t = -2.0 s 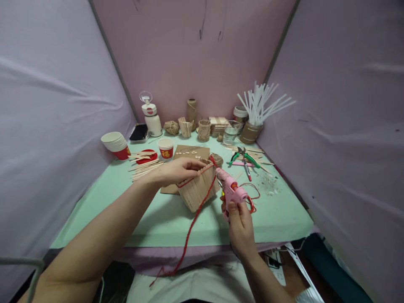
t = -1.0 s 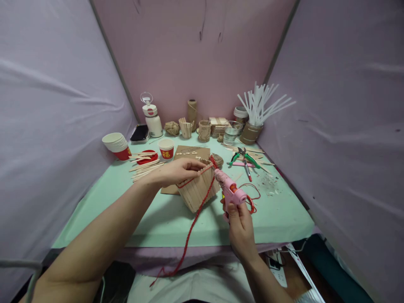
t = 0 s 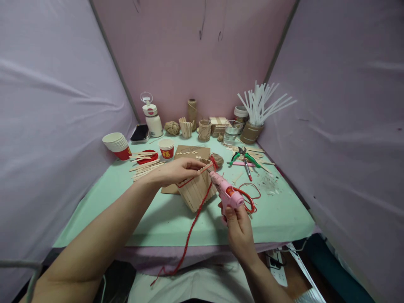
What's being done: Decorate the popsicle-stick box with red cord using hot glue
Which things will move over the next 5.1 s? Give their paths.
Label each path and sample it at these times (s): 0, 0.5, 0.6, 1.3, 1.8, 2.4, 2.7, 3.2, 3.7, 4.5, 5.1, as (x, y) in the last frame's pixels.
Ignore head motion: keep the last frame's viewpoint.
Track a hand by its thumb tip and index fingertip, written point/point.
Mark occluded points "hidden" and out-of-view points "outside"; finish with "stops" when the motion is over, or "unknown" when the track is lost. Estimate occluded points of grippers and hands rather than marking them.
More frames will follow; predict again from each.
popsicle-stick box: (198, 189) (197, 189) (197, 189) (196, 188) (197, 186) (206, 189) (207, 188) (208, 187) (204, 179) (205, 180) (199, 179)
pink hot glue gun: (227, 193) (225, 195) (225, 195) (221, 197) (261, 197) (268, 195) (267, 197) (268, 188) stops
red cord: (192, 226) (192, 226) (192, 226) (192, 226) (191, 225) (193, 229) (196, 229) (195, 227) (193, 237) (199, 248) (189, 235)
left hand: (201, 175)/(210, 170) (204, 173)/(210, 170) (204, 173)/(210, 171) (203, 172)/(210, 169) (201, 170)/(206, 168) (208, 178)/(209, 180) (209, 182)/(204, 188) (207, 191)/(209, 187) (212, 198)/(213, 196) (214, 195)/(215, 196) (200, 186)/(200, 187)
right hand: (227, 204)/(220, 195) (227, 207)/(219, 199) (226, 207)/(218, 198) (226, 209)/(215, 208) (261, 207)/(251, 202) (267, 199)/(274, 194) (264, 202)/(274, 196) (224, 201)/(222, 200) (215, 195)/(213, 200) (225, 186)/(214, 181) (216, 192)/(212, 187)

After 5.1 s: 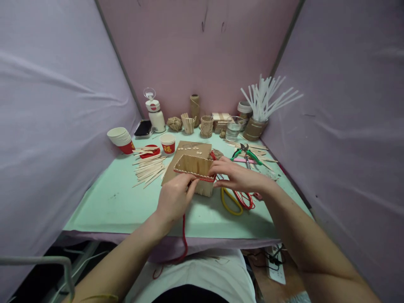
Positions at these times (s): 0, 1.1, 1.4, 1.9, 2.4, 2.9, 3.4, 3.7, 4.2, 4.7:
red cord: (184, 226) (180, 215) (181, 214) (181, 212) (181, 212) (182, 212) (180, 210) stops
left hand: (196, 180)/(197, 181) (194, 166)/(194, 162) (195, 165)/(196, 159) (197, 163)/(198, 163) (197, 162)/(198, 161) (198, 162)/(198, 162) (195, 163)/(196, 152) (191, 163)/(192, 155) (192, 162)/(193, 159) (192, 164)/(193, 164)
right hand: (212, 187)/(209, 182) (212, 170)/(214, 173) (213, 169)/(215, 173) (211, 165)/(214, 171) (209, 163)/(213, 169) (207, 163)/(210, 167) (206, 161)/(207, 164) (207, 161)/(208, 165) (204, 162)/(206, 166) (201, 166)/(202, 167)

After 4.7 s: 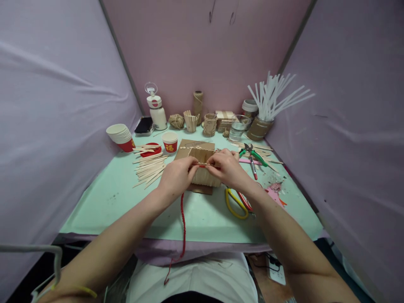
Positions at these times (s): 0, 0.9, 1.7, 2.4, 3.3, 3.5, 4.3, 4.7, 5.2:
popsicle-stick box: (203, 169) (206, 168) (208, 166) (208, 165) (207, 165) (207, 166) (197, 166) (196, 166) (198, 177)
left hand: (197, 165)/(198, 165) (199, 171)/(196, 158) (214, 171)/(211, 173) (221, 181)/(213, 175) (210, 172)/(208, 168) (202, 169)/(201, 170) (186, 173)/(194, 169) (187, 175)/(189, 173) (183, 174)/(185, 169)
right hand: (206, 167)/(208, 169) (228, 177)/(228, 163) (221, 168)/(215, 167) (223, 168)/(213, 164) (216, 170)/(215, 170) (218, 169)/(216, 169) (209, 167)/(205, 162) (203, 168)/(201, 166) (223, 160)/(222, 147)

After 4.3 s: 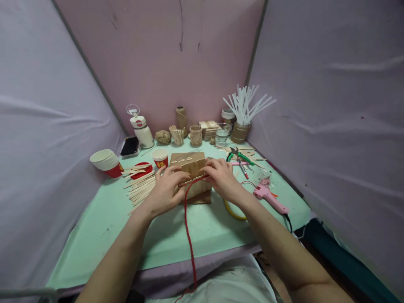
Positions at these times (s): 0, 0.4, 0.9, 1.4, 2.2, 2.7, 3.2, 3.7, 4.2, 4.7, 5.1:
popsicle-stick box: (193, 178) (191, 178) (197, 189) (190, 185) (193, 187) (193, 190) (195, 189) (197, 188) (196, 187) stops
pink hot glue gun: (266, 194) (266, 194) (266, 194) (265, 191) (266, 179) (205, 184) (217, 185) (202, 206) (205, 204) (222, 193) (212, 197)
red cord: (186, 224) (186, 223) (184, 225) (184, 227) (187, 229) (180, 239) (205, 234) (206, 242) (206, 240) (204, 231) (208, 234)
left hand: (184, 187)/(191, 181) (184, 189)/(186, 187) (182, 189)/(183, 184) (178, 184)/(177, 181) (181, 187)/(181, 183) (192, 196)/(190, 190) (190, 193)/(188, 187) (189, 192)/(188, 185) (189, 191)/(188, 185) (184, 188)/(187, 180) (189, 189)/(190, 181)
right hand: (204, 177)/(200, 173) (198, 179)/(196, 178) (216, 169)/(213, 157) (266, 194)/(271, 191) (264, 186)/(252, 181) (208, 195)/(196, 190) (217, 197)/(208, 193) (206, 220)/(199, 215) (208, 217)/(203, 213) (221, 201)/(210, 196) (213, 206)/(205, 203)

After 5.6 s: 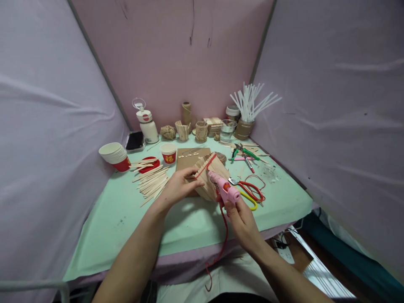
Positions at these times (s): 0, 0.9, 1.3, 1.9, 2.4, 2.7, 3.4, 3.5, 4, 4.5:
pink hot glue gun: (224, 188) (227, 188) (227, 188) (223, 188) (222, 189) (224, 188) (224, 190) (224, 190) (223, 195) (221, 199)
right hand: (226, 197)/(216, 194) (228, 197)/(219, 195) (228, 198)/(219, 199) (224, 198)/(216, 196) (223, 198)/(217, 199) (224, 198)/(219, 200) (225, 201)/(219, 201) (225, 201)/(219, 200) (225, 207)/(217, 209) (224, 211)/(221, 221)

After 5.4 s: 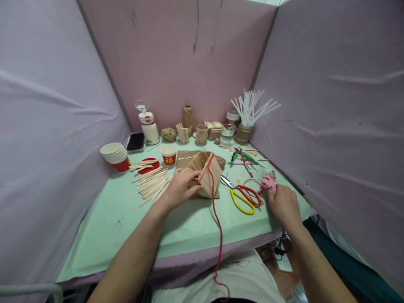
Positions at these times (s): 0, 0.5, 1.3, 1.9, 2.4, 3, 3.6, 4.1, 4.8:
red cord: (218, 221) (219, 219) (225, 222) (225, 227) (223, 225) (223, 234) (200, 201) (197, 206) (206, 224)
left hand: (202, 185)/(204, 175) (202, 186)/(205, 173) (202, 186)/(206, 175) (202, 186)/(206, 176) (203, 186)/(207, 176) (201, 184)/(206, 175) (200, 182)/(208, 175) (195, 184)/(206, 180) (211, 175)/(206, 180)
right hand: (269, 188)/(271, 190) (216, 181)/(220, 168) (211, 176)/(207, 178) (206, 181)/(203, 181) (206, 183)/(203, 180) (205, 188)/(201, 180) (192, 207)/(203, 178) (187, 213)/(199, 178) (215, 189)/(211, 184)

